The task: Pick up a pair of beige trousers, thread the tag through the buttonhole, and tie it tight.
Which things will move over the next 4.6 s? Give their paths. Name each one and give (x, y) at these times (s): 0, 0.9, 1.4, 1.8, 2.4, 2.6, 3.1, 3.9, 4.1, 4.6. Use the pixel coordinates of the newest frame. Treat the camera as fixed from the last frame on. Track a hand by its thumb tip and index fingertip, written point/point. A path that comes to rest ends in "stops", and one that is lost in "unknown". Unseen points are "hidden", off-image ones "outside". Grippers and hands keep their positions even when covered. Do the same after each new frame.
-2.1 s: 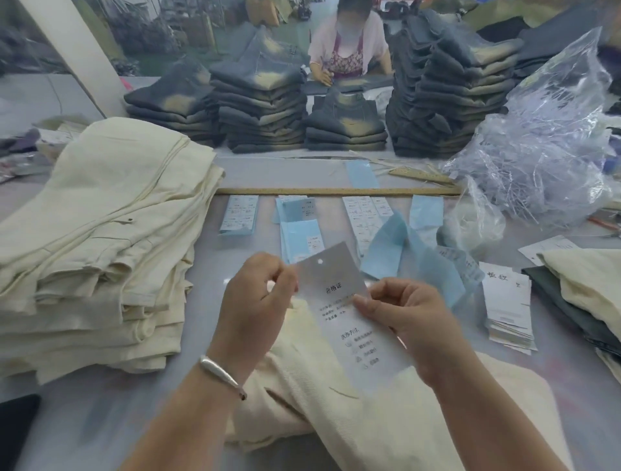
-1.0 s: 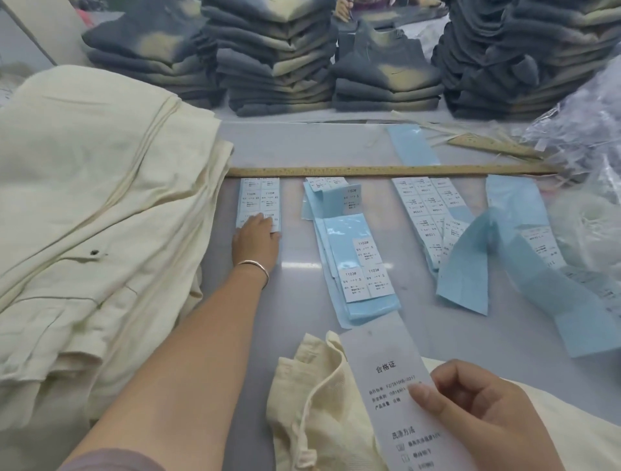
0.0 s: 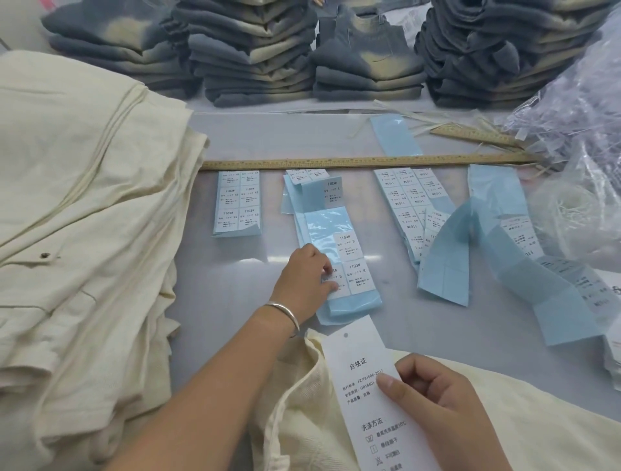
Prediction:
white paper hang tag: (371, 398) (396, 381) (368, 303) (357, 313) (362, 308) (359, 308) (389, 289) outside outside outside
small white sticker label: (338, 281) hidden hidden hidden hidden hidden (304, 263) outside outside outside
left hand: (335, 279)/(329, 272) (333, 264)/(336, 263) (331, 272)/(336, 271) (338, 267)/(336, 257) (324, 269)/(335, 261) (333, 262)/(334, 265) (280, 245)/(283, 247) outside outside unknown
right hand: (377, 391)/(385, 400) (411, 383)/(401, 372) (363, 281)/(347, 240) (354, 280)/(340, 248) (356, 278)/(341, 249) (353, 277)/(341, 249) (381, 232)/(367, 279) outside outside outside

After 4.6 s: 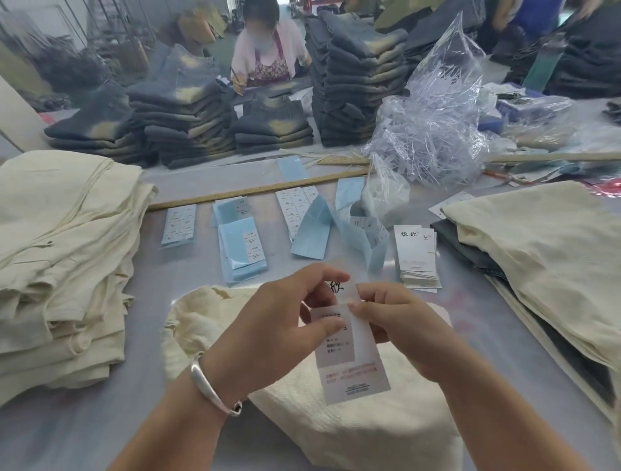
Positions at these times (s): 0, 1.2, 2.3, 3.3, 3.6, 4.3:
white paper hang tag: (349, 348) (340, 333) (351, 278) (347, 287) (332, 287) (299, 344)
small white sticker label: (335, 340) (340, 322) hidden hidden hidden hidden
thin tag string: hidden hidden hidden (371, 154) (361, 215) (322, 281)
left hand: (341, 318)/(353, 281) (349, 315)/(346, 305) (367, 270)/(375, 281) (349, 256)/(369, 261) (325, 234)/(350, 235) (308, 282)/(329, 296)
right hand: (347, 298)/(330, 313) (330, 344)/(325, 318) (383, 197)/(369, 185) (388, 154)/(380, 161) (366, 212)/(356, 224) (347, 286)/(337, 274)

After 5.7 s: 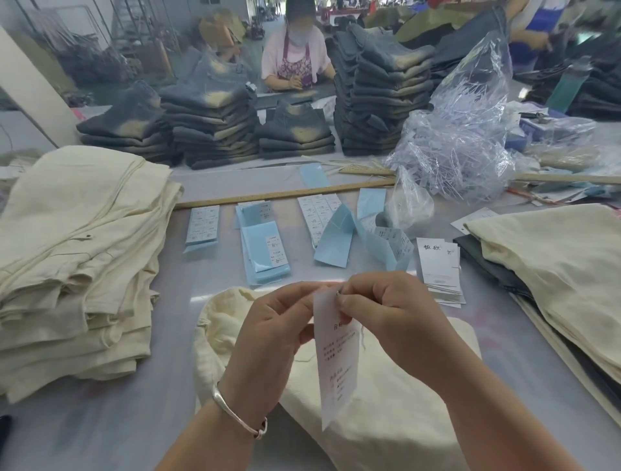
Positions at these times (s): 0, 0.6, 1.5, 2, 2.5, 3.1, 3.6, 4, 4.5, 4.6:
white paper hang tag: (337, 354) (315, 331) (296, 311) (314, 355) (300, 332) (285, 307) (267, 306) (254, 306) (245, 310) (243, 313)
thin tag string: (357, 325) (325, 299) (281, 324) (263, 335) (211, 314) (197, 321) (197, 327) (193, 324) (225, 312) (226, 316)
beige trousers: (364, 393) (364, 393) (364, 393) (364, 393) (371, 361) (354, 362) (339, 363) (317, 356) (310, 355) (310, 355)
left hand: (330, 290)/(345, 288) (325, 302)/(328, 305) (294, 322)/(307, 306) (245, 326)/(246, 330) (208, 336)/(199, 330) (188, 326)/(181, 313) (195, 337)/(194, 326) (167, 318)/(172, 326) (207, 307)/(199, 316) (209, 314)/(201, 318)
right hand: (339, 295)/(349, 319) (335, 309)/(317, 273) (304, 300)/(304, 298) (286, 323)/(279, 304) (215, 313)/(217, 314) (204, 318)/(198, 320) (209, 329)/(203, 330) (280, 318)/(256, 296) (257, 316)/(239, 309) (244, 316)/(234, 314)

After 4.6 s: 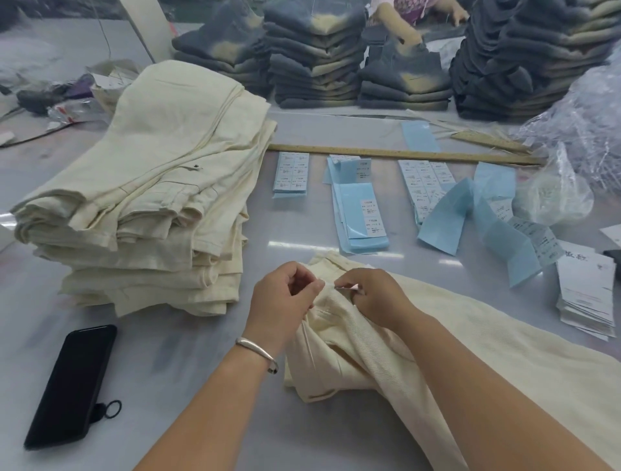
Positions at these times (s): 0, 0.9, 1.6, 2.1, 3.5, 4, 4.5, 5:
white paper hang tag: (355, 289) (334, 281) (328, 296) (326, 282) (333, 301) (328, 282) (324, 295) (345, 304)
beige trousers: (456, 364) (456, 364) (456, 364) (456, 364) (456, 364) (456, 364) (445, 382) (479, 430)
left hand: (319, 282)/(314, 286) (311, 296)/(311, 290) (322, 282)/(323, 288) (326, 289)/(326, 295) (329, 286)/(328, 292) (339, 298)/(323, 296) (401, 386)/(402, 425) (429, 408)/(436, 414)
right hand: (346, 290)/(334, 284) (337, 270)/(337, 272) (337, 285)/(331, 277) (332, 295)/(329, 287) (332, 292)/(330, 286) (336, 301)/(334, 297) (435, 315)/(472, 314) (488, 358)/(473, 335)

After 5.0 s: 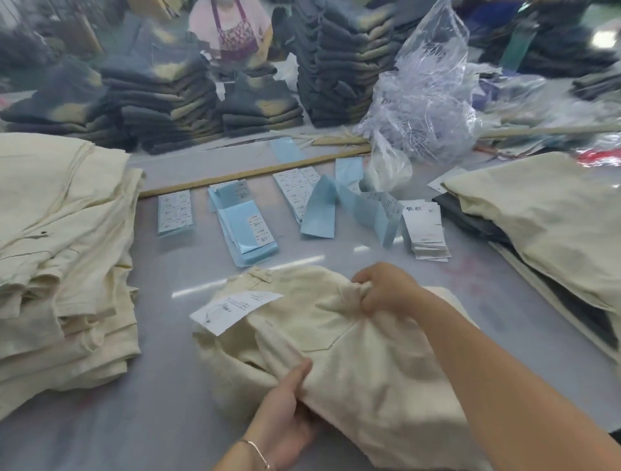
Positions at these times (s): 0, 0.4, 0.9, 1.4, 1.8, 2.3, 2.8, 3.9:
white paper hang tag: (233, 309) (240, 338) (251, 382) (265, 439) (525, 397) outside hidden hidden
beige trousers: (349, 359) (410, 325) (387, 342) (401, 388) (618, 378) outside outside hidden
left hand: (320, 363)/(336, 368) (360, 295)/(363, 327) (334, 324)/(307, 288) (367, 353)/(375, 344) (536, 256)/(528, 246) outside outside/(612, 259) (37, 264)/outside
right hand: (361, 306)/(347, 293) (395, 282)/(381, 268) (371, 386)/(402, 426) (405, 383)/(389, 367) outside outside outside (167, 293)/(150, 295)

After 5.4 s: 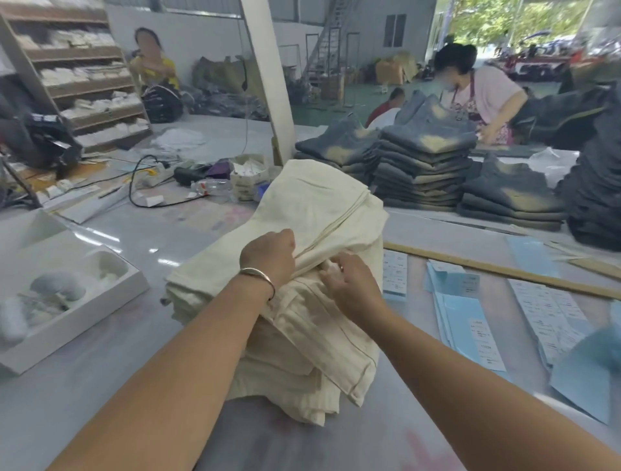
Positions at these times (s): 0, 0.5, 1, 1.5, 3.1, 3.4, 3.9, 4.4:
beige trousers: (281, 223) (290, 224) (325, 228) (272, 216) hidden hidden hidden outside
left hand: (288, 247)/(288, 247) (268, 276)/(249, 280) (377, 296)/(389, 292) (251, 154)/(269, 138) unknown
right hand: (323, 271)/(327, 260) (295, 294)/(291, 273) (350, 225)/(344, 215) (336, 221)/(320, 207) unknown

